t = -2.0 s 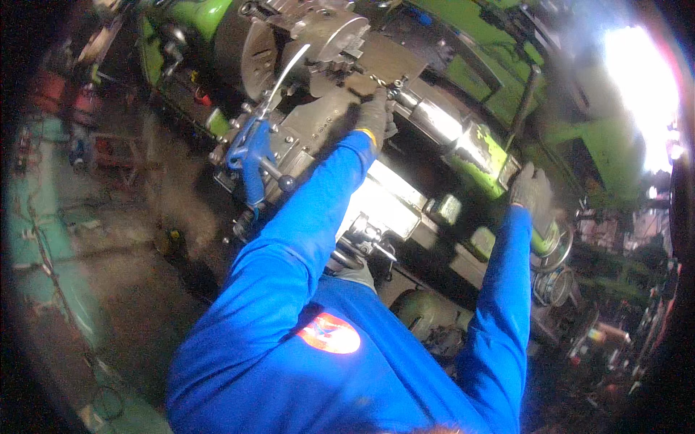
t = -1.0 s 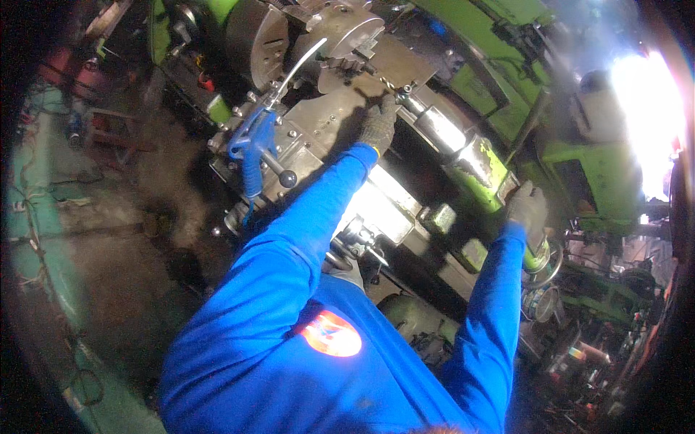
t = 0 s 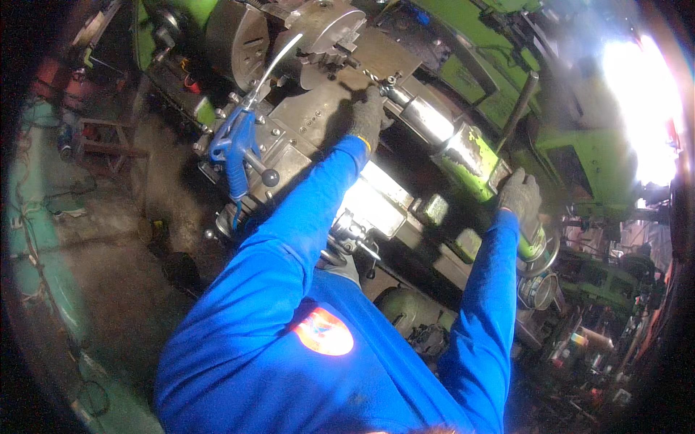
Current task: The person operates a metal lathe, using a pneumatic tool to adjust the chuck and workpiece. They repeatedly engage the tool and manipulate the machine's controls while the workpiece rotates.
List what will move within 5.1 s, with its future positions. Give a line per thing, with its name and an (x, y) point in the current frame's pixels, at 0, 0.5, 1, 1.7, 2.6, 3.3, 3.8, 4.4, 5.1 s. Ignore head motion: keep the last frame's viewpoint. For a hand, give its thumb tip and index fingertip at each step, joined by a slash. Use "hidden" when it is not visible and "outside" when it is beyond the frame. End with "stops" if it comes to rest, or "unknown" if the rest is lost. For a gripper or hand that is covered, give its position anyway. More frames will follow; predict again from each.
left hand: (392, 94)/(387, 99) (375, 88)/(382, 101) (371, 89)/(383, 100) (375, 89)/(387, 98) (338, 165)/(329, 159) (317, 191)/(309, 182) (323, 190)/(317, 180) (320, 191)/(309, 184) (324, 192)/(315, 185)
right hand: (521, 168)/(525, 176) (521, 167)/(526, 175) (521, 168)/(526, 176) (521, 168)/(525, 177) (518, 174)/(515, 182) (378, 72)/(376, 70) (382, 79)/(380, 75) (384, 75)/(378, 74) (392, 75)/(391, 79)

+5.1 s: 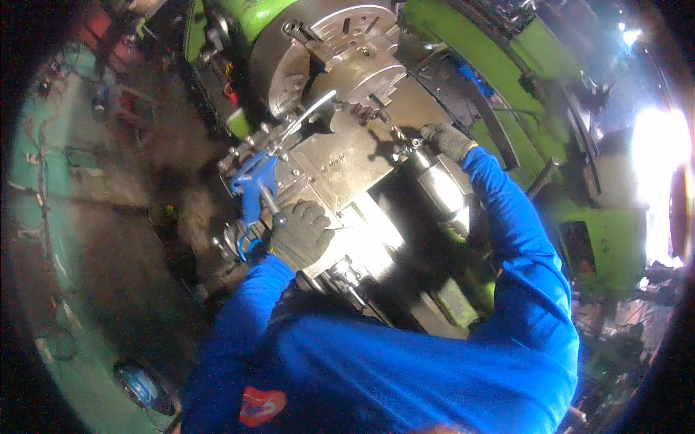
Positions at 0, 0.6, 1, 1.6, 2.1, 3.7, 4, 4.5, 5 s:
left hand: (330, 234)/(324, 225) (332, 234)/(324, 228) (310, 219)/(311, 221) (331, 230)/(323, 229) (331, 235)/(323, 229) (406, 132)/(407, 138) (405, 131)/(410, 137) (406, 127)/(410, 135) (402, 126)/(406, 132)
right hand: (420, 133)/(419, 136) (428, 139)/(425, 136) (431, 137)/(426, 139) (431, 140)/(433, 147) (420, 141)/(416, 143) (499, 213)/(508, 222) (501, 212)/(507, 223) stops

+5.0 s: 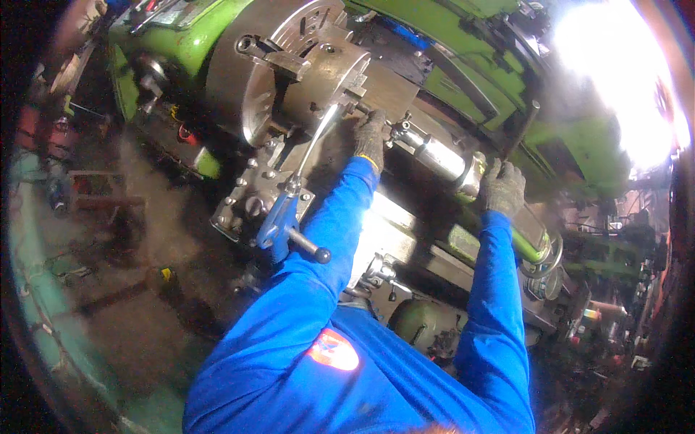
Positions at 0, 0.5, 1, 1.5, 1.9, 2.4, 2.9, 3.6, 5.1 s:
left hand: (379, 111)/(384, 115) (382, 111)/(389, 115) (372, 115)/(377, 115) (375, 265)/(379, 259) (330, 313)/(333, 304) (279, 290)/(259, 270) (315, 220)/(287, 180) (303, 219)/(279, 184) (385, 122)/(382, 119)
right hand: (497, 161)/(503, 167) (498, 165)/(504, 171) (499, 163)/(504, 169) (497, 160)/(499, 166) (489, 159)/(495, 161) (472, 290)/(474, 286) (372, 344)/(377, 345) (386, 342)/(392, 337) (488, 153)/(496, 152)

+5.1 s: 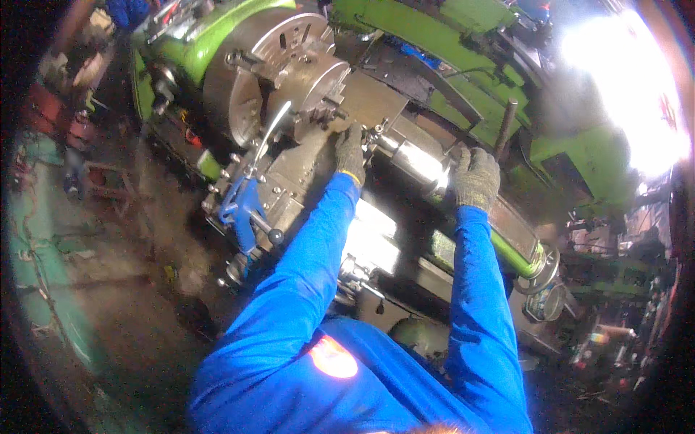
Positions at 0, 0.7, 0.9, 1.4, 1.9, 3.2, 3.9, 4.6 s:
left hand: (362, 127)/(362, 125) (346, 118)/(357, 123) (333, 128)/(350, 129) (291, 267)/(299, 246) (232, 69)/(213, 44) (263, 49)/(246, 19) (268, 46)/(248, 16) (273, 34)/(259, 8)
right hand: (465, 151)/(475, 151) (463, 150)/(470, 150) (464, 153)/(472, 153) (486, 165)/(495, 160) (551, 265)/(554, 265) (554, 277)/(546, 275) (554, 277)/(550, 275) (549, 280)/(545, 279)

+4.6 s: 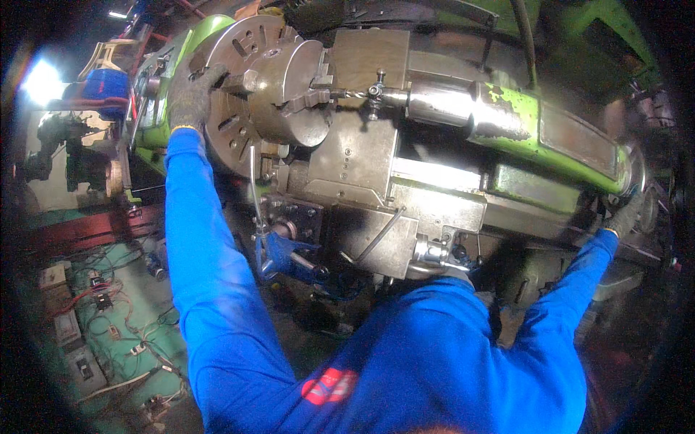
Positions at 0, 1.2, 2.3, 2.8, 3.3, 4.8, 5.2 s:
metal tailstock handwheel: (632, 176) (639, 184) (632, 197) (622, 177) (631, 162) stops
left hand: (222, 67)/(195, 54) (225, 42)/(206, 42) (198, 109)/(171, 101) (228, 136)/(190, 131) (228, 87)/(186, 76) (218, 94)/(186, 76) (224, 123)/(182, 111)
right hand: (641, 191)/(636, 187) (634, 209)/(639, 208) (608, 204)/(622, 191) (622, 183)/(629, 184) (635, 152)/(643, 166) (629, 156)/(637, 148) (631, 155)/(637, 149)

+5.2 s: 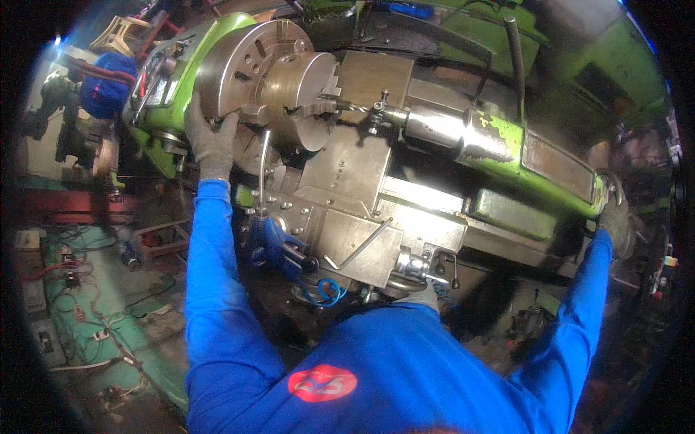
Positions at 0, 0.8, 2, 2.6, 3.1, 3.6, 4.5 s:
round steel lathe chuck: (269, 95) (270, 96) (270, 89) (268, 92) (270, 89) (264, 101) (268, 112)
left hand: (235, 114)/(198, 93) (208, 114)/(181, 94) (234, 87)/(201, 67) (237, 111)/(195, 86) (249, 135)/(196, 121) (204, 141)/(167, 122) (251, 48)/(226, 27)
right hand: (611, 188)/(617, 182) (611, 192)/(621, 192) (612, 192)/(621, 190) (610, 189)/(619, 192) (610, 192)/(618, 195) (613, 194)/(617, 184) (619, 194)/(621, 197)

